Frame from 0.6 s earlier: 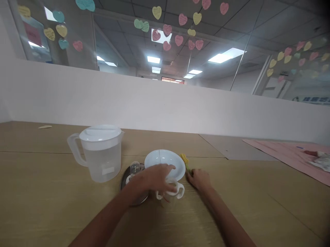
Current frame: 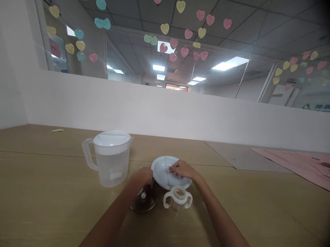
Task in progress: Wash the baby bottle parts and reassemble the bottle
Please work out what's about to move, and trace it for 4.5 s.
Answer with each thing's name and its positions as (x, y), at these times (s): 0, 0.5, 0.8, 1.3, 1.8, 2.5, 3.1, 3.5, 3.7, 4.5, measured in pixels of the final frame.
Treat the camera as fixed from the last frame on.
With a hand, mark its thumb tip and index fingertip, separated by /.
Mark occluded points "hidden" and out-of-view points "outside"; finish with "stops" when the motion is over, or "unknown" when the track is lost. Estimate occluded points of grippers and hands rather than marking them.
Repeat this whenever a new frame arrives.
thin wire straw brush: (168, 170) (168, 165) (178, 161) (183, 152) (194, 132) (228, 131) hidden (220, 144) hidden (226, 147)
bottle straw with clear disc and weight: hidden hidden hidden hidden (168, 152) (174, 150) (178, 157) (181, 159) (182, 159) (187, 155)
left hand: (149, 185)/(151, 185) (148, 184)/(151, 184) (148, 182)/(150, 181) (150, 172)/(152, 173) (165, 155)/(167, 161) (175, 154)/(179, 154) (178, 159)/(180, 165) (183, 161)/(184, 167) (182, 161)/(183, 167) (184, 157)/(185, 166)
right hand: (171, 169)/(172, 175) (171, 169)/(168, 171) (176, 162)/(170, 159) (179, 158)/(174, 154) (182, 144)/(182, 138) (180, 146)/(182, 144) (205, 140)/(191, 144) (186, 141)/(178, 152) (191, 140)/(182, 144) (219, 139)/(206, 144)

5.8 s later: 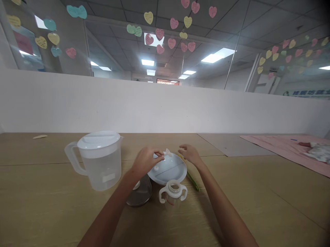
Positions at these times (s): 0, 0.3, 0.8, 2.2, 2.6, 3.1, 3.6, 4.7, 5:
bottle straw with clear disc and weight: (163, 155) (166, 153) (177, 156) (173, 154) (167, 166) (171, 187) stops
white screw collar ring: (136, 185) (136, 185) (136, 185) (136, 185) (136, 184) (137, 183) (145, 163) (174, 152) (178, 154)
left hand: (165, 158)/(165, 157) (168, 157)/(166, 159) (136, 170)/(134, 174) (172, 191)/(167, 189) (155, 186)/(153, 182) (134, 181)/(135, 179) (141, 163)/(144, 162) (167, 155)/(171, 155) (169, 156)/(171, 150)
right hand: (178, 151)/(177, 148) (166, 157)/(162, 155) (175, 156)/(172, 154) (169, 153)/(170, 157) (169, 172)/(165, 173) (178, 176)/(171, 172) (172, 173)/(166, 162) (166, 157)/(166, 151) (167, 155)/(173, 158)

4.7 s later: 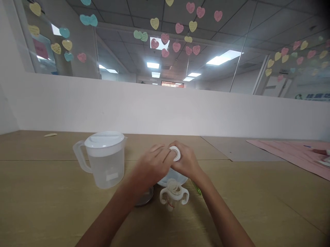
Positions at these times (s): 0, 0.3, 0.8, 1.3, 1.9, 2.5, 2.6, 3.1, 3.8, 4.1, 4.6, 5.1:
white screw collar ring: (175, 154) (178, 155) (186, 153) (187, 173) (180, 182) (176, 188) (176, 188) (176, 190) (175, 189) (175, 189) (173, 192) (172, 189)
clear silicone nipple: hidden (177, 155) (185, 151) (186, 169) (180, 176) hidden hidden hidden hidden hidden (175, 185) (172, 183)
left hand: (168, 156)/(172, 156) (171, 158)/(173, 152) (174, 190)/(178, 179) (177, 191)/(178, 188) (178, 194)/(177, 185) (176, 208)/(179, 190) (175, 207)/(179, 189) (173, 207)/(177, 190) (173, 207)/(175, 192) (172, 208)/(178, 189) (163, 203)/(168, 179) (138, 172)/(141, 166)
right hand: (168, 158)/(168, 152) (169, 157)/(175, 159) (179, 157)/(184, 156) (184, 176)/(180, 173) (183, 182)/(179, 181) (183, 182)/(174, 188) (184, 180)/(174, 188) (178, 181)/(171, 189) (175, 184)/(177, 182) (175, 182)/(173, 180) (176, 187)/(177, 183) (171, 198)/(176, 183)

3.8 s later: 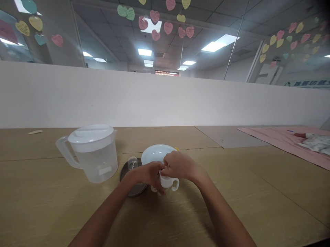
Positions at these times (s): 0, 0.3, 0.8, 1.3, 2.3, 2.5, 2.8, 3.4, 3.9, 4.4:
clear dome bottle cap: (133, 163) (133, 163) (133, 163) (130, 161) (167, 170) stops
left hand: (165, 196)/(167, 182) (165, 197)/(170, 178) (156, 193)/(161, 170) (131, 165)/(134, 159) (166, 177)/(172, 168) (166, 178)/(171, 169) (166, 179)/(172, 168) (166, 179)/(169, 169) (161, 184)/(162, 151) (168, 180)/(171, 163)
right hand: (167, 174)/(169, 172) (167, 172)/(165, 171) (168, 177)/(169, 174) (163, 187)/(168, 173) (163, 184)/(168, 171) (164, 182)/(168, 175) (165, 182)/(168, 176) (164, 181)/(168, 176) (169, 184)/(171, 163) (165, 186)/(167, 172)

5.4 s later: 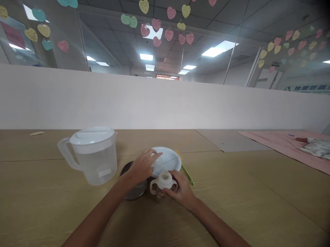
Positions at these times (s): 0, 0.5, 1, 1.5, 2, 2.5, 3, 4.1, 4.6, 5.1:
bottle straw with clear disc and weight: hidden hidden hidden hidden hidden hidden (166, 178) (181, 173) (185, 157) (177, 163)
white screw collar ring: (165, 181) (165, 181) (166, 180) (168, 178) (167, 179) (166, 176) (163, 158) (169, 155) (151, 146) (155, 151)
clear silicone nipple: (166, 176) (165, 175) (165, 175) (165, 173) (166, 171) (166, 169) (161, 153) (166, 150) (149, 144) (152, 148)
clear dome bottle cap: (154, 157) hidden hidden hidden hidden hidden hidden hidden (160, 167) (160, 167)
left hand: (150, 166)/(162, 155) (155, 177)/(162, 179) (164, 184)/(173, 166) (175, 179)/(166, 172) (167, 169)/(165, 173) (167, 160)/(159, 171) (159, 148)/(162, 147) (161, 148)/(165, 145) (148, 142)/(149, 140) (151, 145)/(154, 144)
right hand: (163, 190)/(165, 176) (163, 190)/(164, 176) (162, 190)/(166, 177) (164, 188)/(169, 180) (164, 190)/(168, 179) (163, 190)/(168, 179) (162, 190)/(166, 177) (180, 171)/(177, 172) (184, 162)/(181, 162) (178, 165)/(176, 165)

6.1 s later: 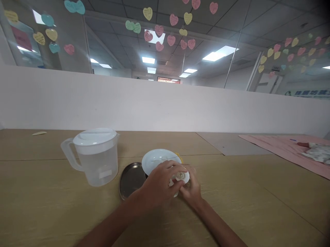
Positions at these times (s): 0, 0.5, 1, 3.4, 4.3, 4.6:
white screw collar ring: (183, 177) (183, 190) (189, 175) (168, 171) stops
clear silicone nipple: (180, 176) (182, 187) (162, 155) hidden hidden hidden
clear plastic pitcher with white lid: (97, 156) (97, 156) (97, 156) hidden (110, 141) (115, 142)
left hand: (183, 181)/(190, 173) (184, 182)/(183, 188) (163, 153)/(164, 155) unknown
right hand: (176, 181)/(179, 168) (174, 195)/(177, 177) (181, 179)/(184, 167) (173, 184)/(171, 189) stops

